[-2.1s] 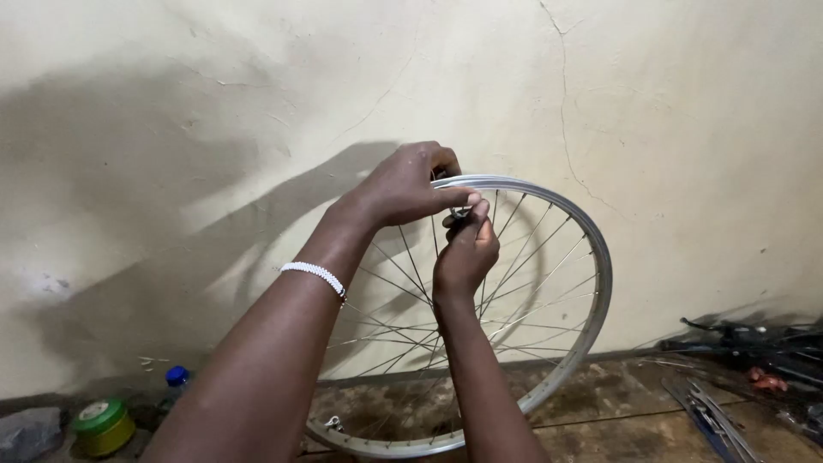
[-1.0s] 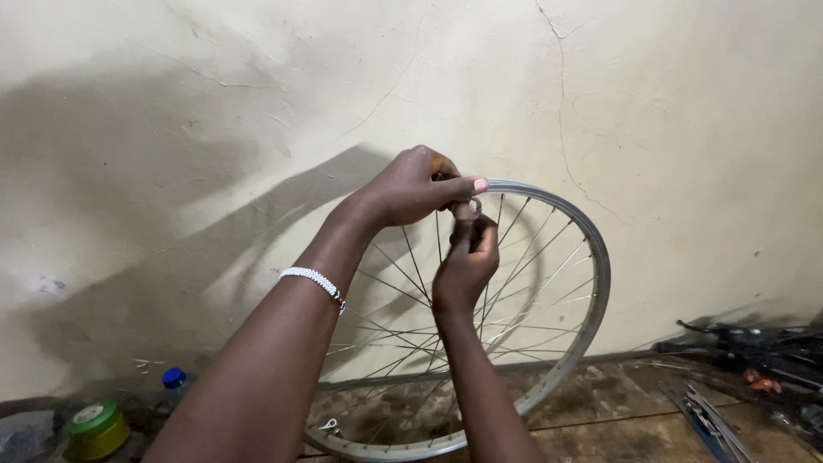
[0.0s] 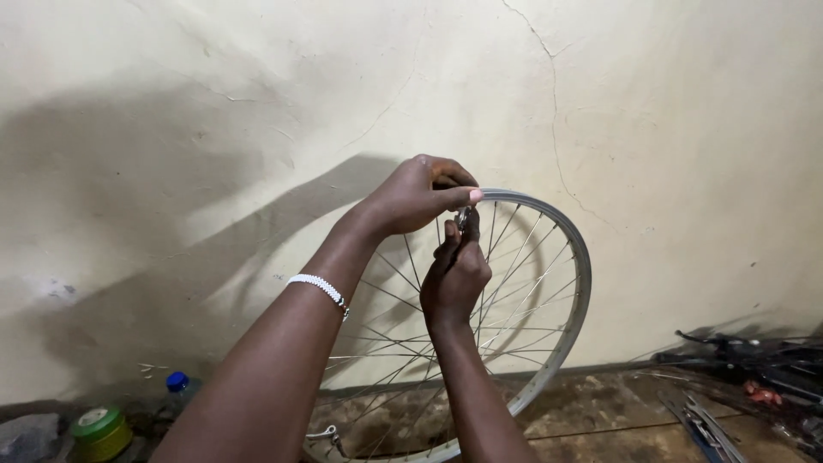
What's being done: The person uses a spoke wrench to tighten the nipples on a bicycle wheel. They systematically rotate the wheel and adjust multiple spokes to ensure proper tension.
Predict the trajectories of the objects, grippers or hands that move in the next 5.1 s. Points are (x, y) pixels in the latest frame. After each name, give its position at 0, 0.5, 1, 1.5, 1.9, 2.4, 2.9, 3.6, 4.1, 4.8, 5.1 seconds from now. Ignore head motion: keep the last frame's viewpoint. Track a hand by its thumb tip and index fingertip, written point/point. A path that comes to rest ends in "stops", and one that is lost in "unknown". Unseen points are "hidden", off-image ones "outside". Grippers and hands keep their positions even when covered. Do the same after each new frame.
left hand: (471, 195)/(474, 188) (474, 201)/(461, 210) (469, 198)/(469, 201) (470, 200)/(463, 204) (470, 199)/(469, 190) (466, 197)/(465, 201) (469, 198)/(457, 199) (464, 193)/(467, 188) (466, 197)/(461, 197) (465, 196)/(468, 183) (463, 193)/(465, 185)
right hand: (450, 221)/(453, 222) (481, 223)/(468, 224) (478, 215)/(457, 219) (451, 217)/(469, 221) (481, 209)/(480, 214) (474, 213)/(452, 232) (454, 220)/(463, 224) (462, 211)/(451, 217) (443, 220)/(457, 216) (452, 217)/(466, 226) (454, 213)/(445, 225)

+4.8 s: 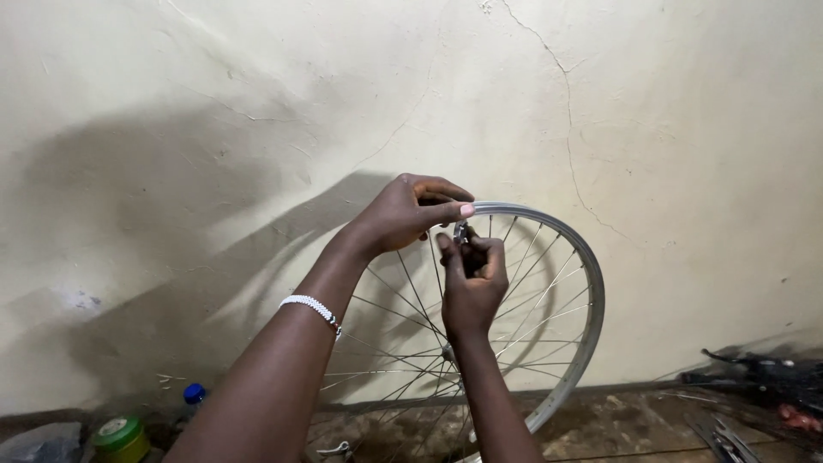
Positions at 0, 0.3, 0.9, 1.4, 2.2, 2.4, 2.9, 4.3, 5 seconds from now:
round metal spoke wrench: (462, 233) (457, 229) (459, 230) (480, 249) (497, 227) (497, 229) (499, 229) (461, 242) (463, 248)
left hand: (463, 213)/(467, 200) (461, 210)/(464, 202) (468, 212)/(472, 202) (466, 211)/(466, 212) (467, 213)/(464, 217) (467, 213)/(465, 217) (466, 213)/(465, 219) (480, 215)/(469, 230) (479, 211)/(464, 229)
right hand: (452, 234)/(466, 242) (453, 230)/(445, 241) (470, 224)/(473, 220) (462, 245)/(492, 236) (512, 227)/(487, 225) (482, 234)/(505, 222) (485, 230)/(509, 225) (481, 237)/(449, 256) (447, 248)/(472, 248)

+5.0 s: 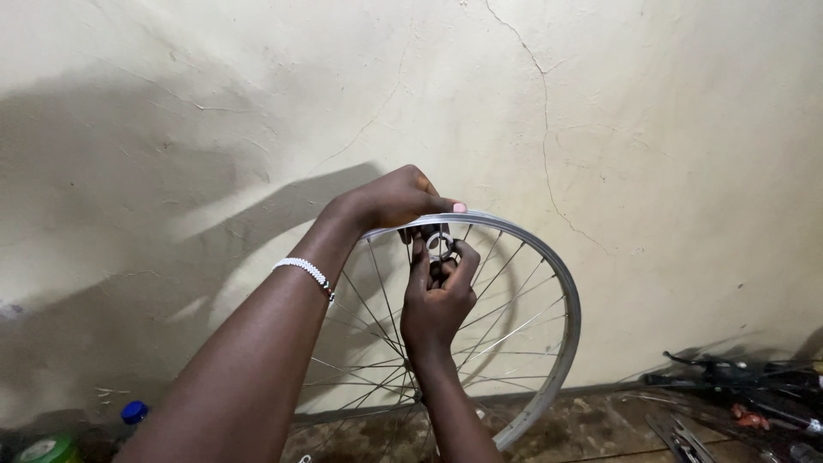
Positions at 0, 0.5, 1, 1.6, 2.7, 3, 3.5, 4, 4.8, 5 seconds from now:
silver spoked bicycle wheel: (424, 358) (420, 359) (413, 361) stops
left hand: (455, 209)/(439, 227) (455, 211)/(445, 225) (451, 210)/(446, 219) (454, 213)/(446, 220) (458, 215)/(449, 217) (454, 213)/(449, 218) (457, 216)/(444, 219) (453, 211)/(452, 207) (459, 224)/(450, 221) (460, 222)/(449, 219)
right hand: (422, 245)/(447, 245) (417, 241)/(449, 239) (420, 242)/(453, 241) (407, 240)/(452, 239) (436, 240)/(449, 257) (451, 234)/(443, 244) (448, 239)/(426, 256) (434, 238)/(449, 245) (426, 239)/(437, 255) (450, 245)/(433, 255)

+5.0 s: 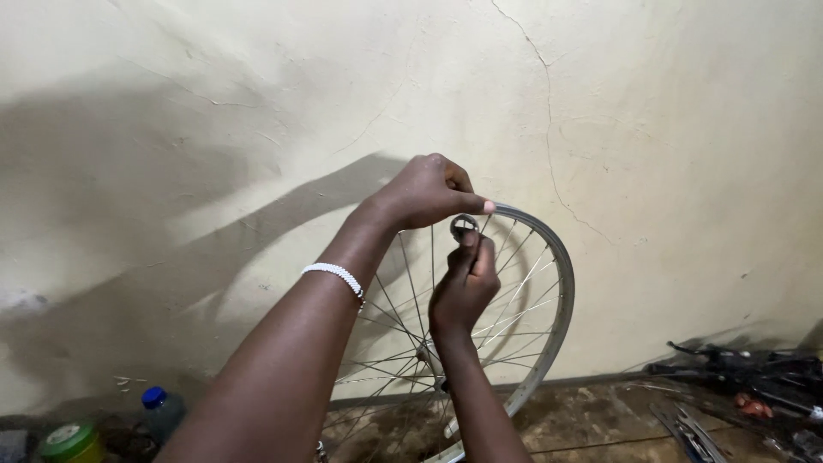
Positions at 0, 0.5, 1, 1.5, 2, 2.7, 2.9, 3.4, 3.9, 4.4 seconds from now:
right hand: (475, 233)/(457, 243) (466, 223)/(451, 241) (474, 236)/(455, 240) (464, 223)/(456, 231) (476, 225)/(483, 221) (472, 237)/(456, 236) (478, 224)/(474, 226) (451, 231)/(470, 235) (479, 224)/(476, 222) (469, 225)/(453, 233)

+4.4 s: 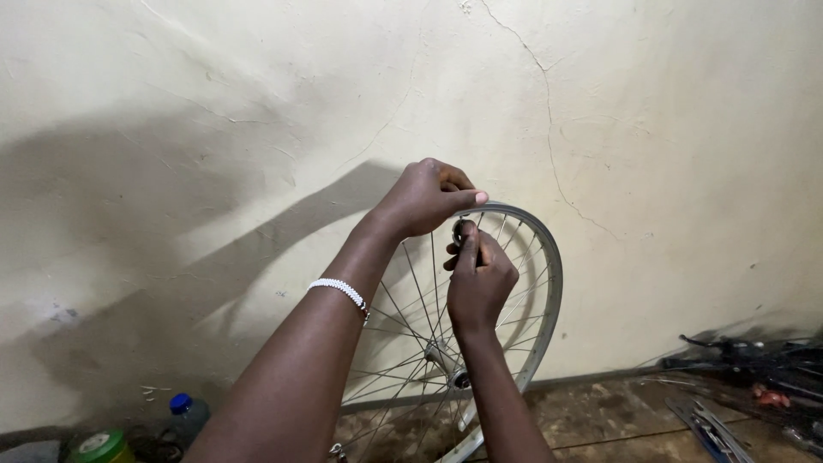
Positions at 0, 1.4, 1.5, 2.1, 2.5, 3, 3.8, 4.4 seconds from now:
silver spoked bicycle wheel: (438, 345) (444, 336) (445, 336) (445, 335) (446, 333) (458, 332) (457, 341) (464, 341)
round metal spoke wrench: (464, 231) (478, 224) (481, 224) (481, 223) (483, 219) (484, 221) (460, 223) (469, 227)
left hand: (477, 202)/(474, 200) (474, 199)/(470, 209) (475, 200)/(472, 207) (476, 203)/(473, 211) (479, 209)/(477, 208) (484, 223)/(486, 195) (484, 204)/(474, 197) (492, 207)/(458, 219)
right hand: (473, 224)/(458, 232) (488, 228)/(479, 226) (487, 230)/(480, 228) (463, 218)/(494, 223) (477, 218)/(465, 229) (485, 217)/(476, 223) (470, 234)/(456, 235) (452, 227)/(475, 233)

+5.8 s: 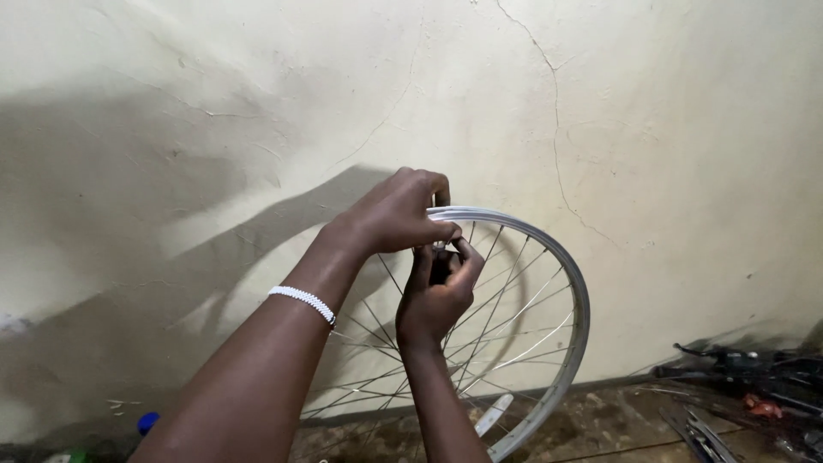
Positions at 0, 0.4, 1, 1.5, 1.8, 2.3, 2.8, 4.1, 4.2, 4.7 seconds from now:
left hand: (452, 235)/(439, 216) (459, 225)/(435, 226) (457, 219)/(421, 235) (461, 219)/(420, 239) (460, 214)/(423, 235) (443, 230)/(429, 221) (453, 211)/(435, 217) (453, 213)/(429, 223) (455, 212)/(430, 223) (454, 216)/(440, 220)
right hand: (424, 241)/(453, 241) (444, 241)/(425, 251) (411, 237)/(443, 237) (419, 240)/(437, 237) (415, 233)/(435, 238) (446, 238)/(443, 239) (443, 243)/(422, 252) (449, 242)/(446, 232) (425, 240)/(443, 237) (440, 239)/(424, 252)

